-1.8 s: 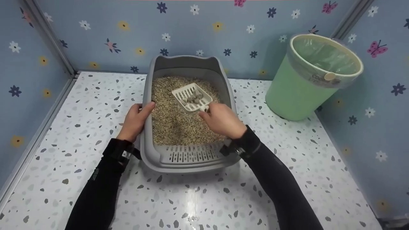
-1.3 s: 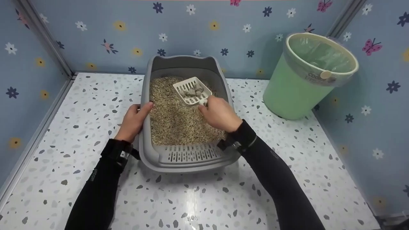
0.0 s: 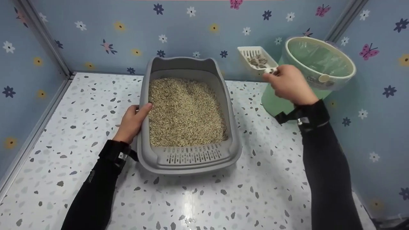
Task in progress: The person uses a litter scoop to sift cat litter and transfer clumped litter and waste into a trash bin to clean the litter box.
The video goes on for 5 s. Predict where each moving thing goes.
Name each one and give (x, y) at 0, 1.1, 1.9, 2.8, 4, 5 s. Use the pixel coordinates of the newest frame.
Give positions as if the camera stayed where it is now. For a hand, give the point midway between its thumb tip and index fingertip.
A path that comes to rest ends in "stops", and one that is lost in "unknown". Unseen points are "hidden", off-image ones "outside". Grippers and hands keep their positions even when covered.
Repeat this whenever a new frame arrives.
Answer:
white slotted litter scoop: (258, 59) (314, 51) (305, 38) (199, 85) hidden (190, 89)
right hand: (259, 76) (323, 66) (315, 55) (214, 83) (207, 70) (196, 81)

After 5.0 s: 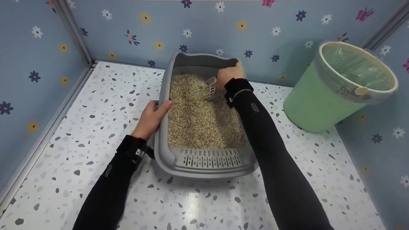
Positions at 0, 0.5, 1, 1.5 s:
white slotted litter scoop: (210, 88) (200, 89) (192, 89) (185, 86)
right hand: (218, 80) (205, 86) (198, 90) (198, 90)

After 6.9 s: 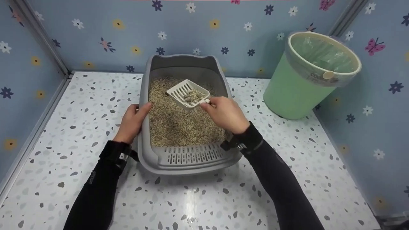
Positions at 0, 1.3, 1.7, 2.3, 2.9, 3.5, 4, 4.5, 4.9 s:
white slotted litter scoop: hidden hidden hidden (190, 85) (202, 85) (232, 65) (288, 37) (319, 43) (316, 49)

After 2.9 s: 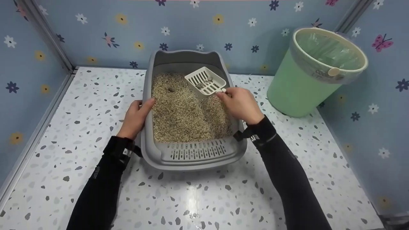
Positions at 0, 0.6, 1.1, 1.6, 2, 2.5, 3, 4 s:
white slotted litter scoop: (206, 81) (236, 62) (294, 33) (325, 40) (322, 45) (320, 45) (298, 23) hidden
right hand: (216, 95) (246, 75) (297, 49) (325, 54) (331, 59) (335, 56) (311, 37) (202, 66)

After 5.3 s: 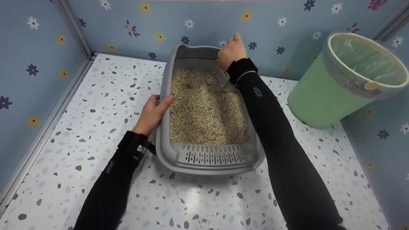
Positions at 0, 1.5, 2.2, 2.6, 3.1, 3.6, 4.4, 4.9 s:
white slotted litter scoop: (220, 75) (191, 98) (185, 112) (185, 112) (184, 105) (184, 102) (194, 87) (218, 84)
right hand: (220, 58) (200, 96) (202, 109) (199, 109) (197, 103) (197, 102) (208, 91) (231, 93)

